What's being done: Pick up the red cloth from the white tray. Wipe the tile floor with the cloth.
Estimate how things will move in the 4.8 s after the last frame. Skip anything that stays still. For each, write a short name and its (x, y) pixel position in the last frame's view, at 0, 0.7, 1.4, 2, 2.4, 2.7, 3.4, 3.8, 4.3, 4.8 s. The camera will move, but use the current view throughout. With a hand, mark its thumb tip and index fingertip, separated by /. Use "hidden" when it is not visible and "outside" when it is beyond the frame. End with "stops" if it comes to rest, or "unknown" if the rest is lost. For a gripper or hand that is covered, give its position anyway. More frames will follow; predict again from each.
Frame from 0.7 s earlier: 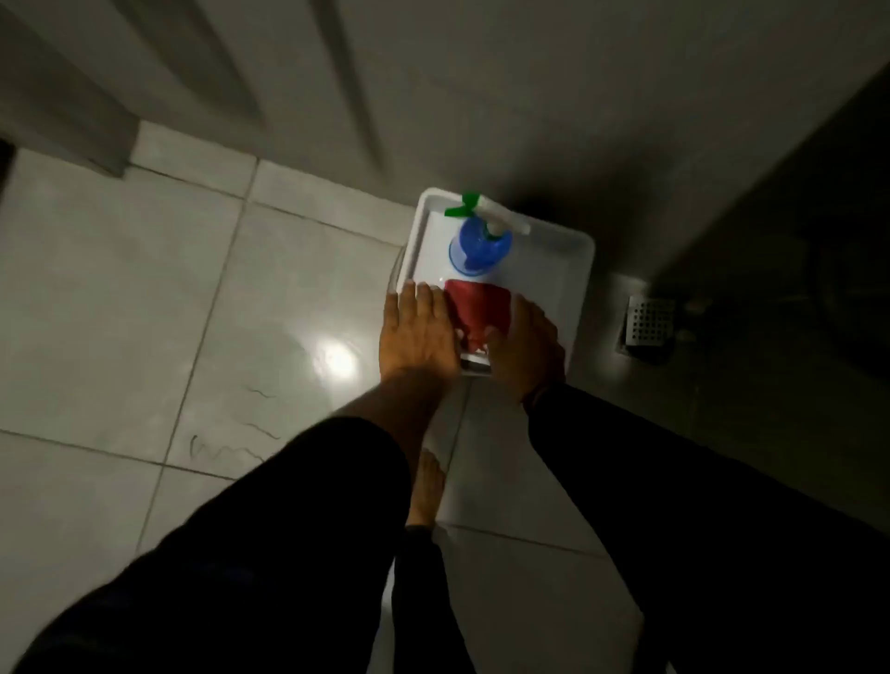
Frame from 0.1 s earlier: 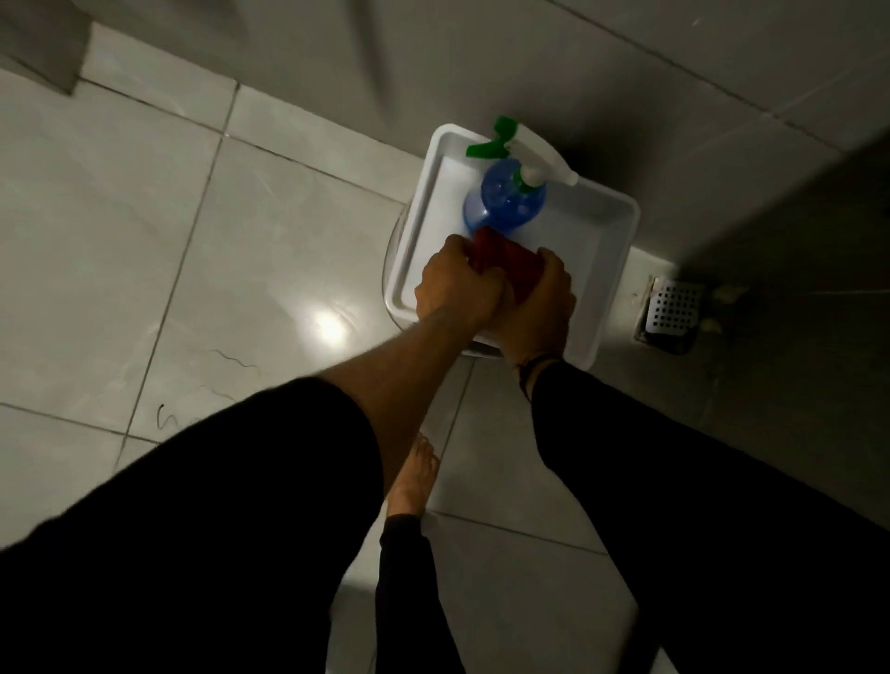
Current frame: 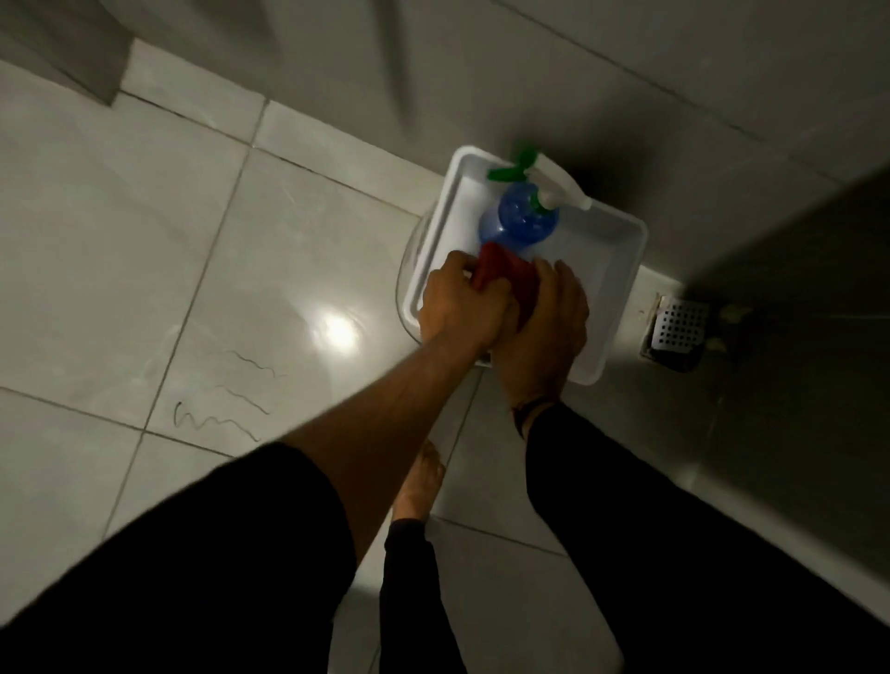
red cloth: (506, 277) (253, 427) (151, 419) (258, 466) (286, 433) (244, 373) (203, 335) (191, 368) (148, 394) (180, 368)
left hand: (493, 283)/(478, 271) (182, 460)/(209, 462) (193, 487)/(152, 481) (195, 489)/(152, 484) (192, 490)/(154, 482) (191, 490)/(154, 481) (196, 490)/(158, 480) (196, 489)/(157, 480) (197, 488)/(151, 481) (197, 489)/(158, 479)
right hand: (500, 298)/(529, 266) (247, 429)/(251, 399) (179, 435)/(140, 410) (271, 467)/(241, 449) (294, 437)/(278, 404) (257, 387)/(238, 346) (203, 357)/(191, 310) (195, 386)/(176, 342) (163, 411)/(138, 371) (185, 388)/(169, 347)

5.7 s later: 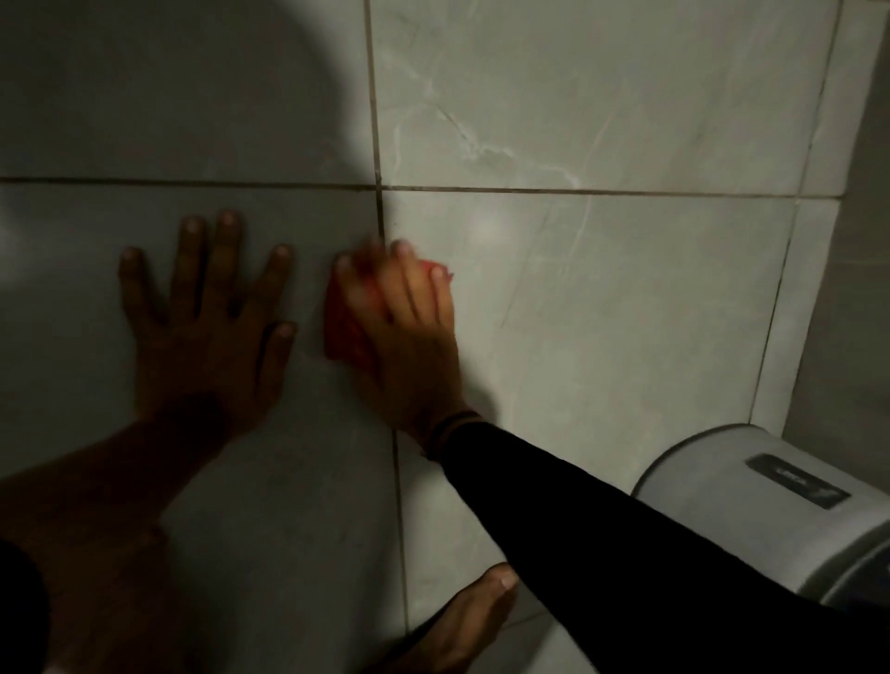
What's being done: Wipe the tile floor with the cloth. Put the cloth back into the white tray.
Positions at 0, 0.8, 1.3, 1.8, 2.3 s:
red cloth: (373, 308) (477, 423) outside outside outside
left hand: (278, 323)/(264, 243) (285, 324)/(266, 246) outside outside outside
right hand: (345, 338)/(351, 262) (455, 445)/(484, 388) outside outside outside

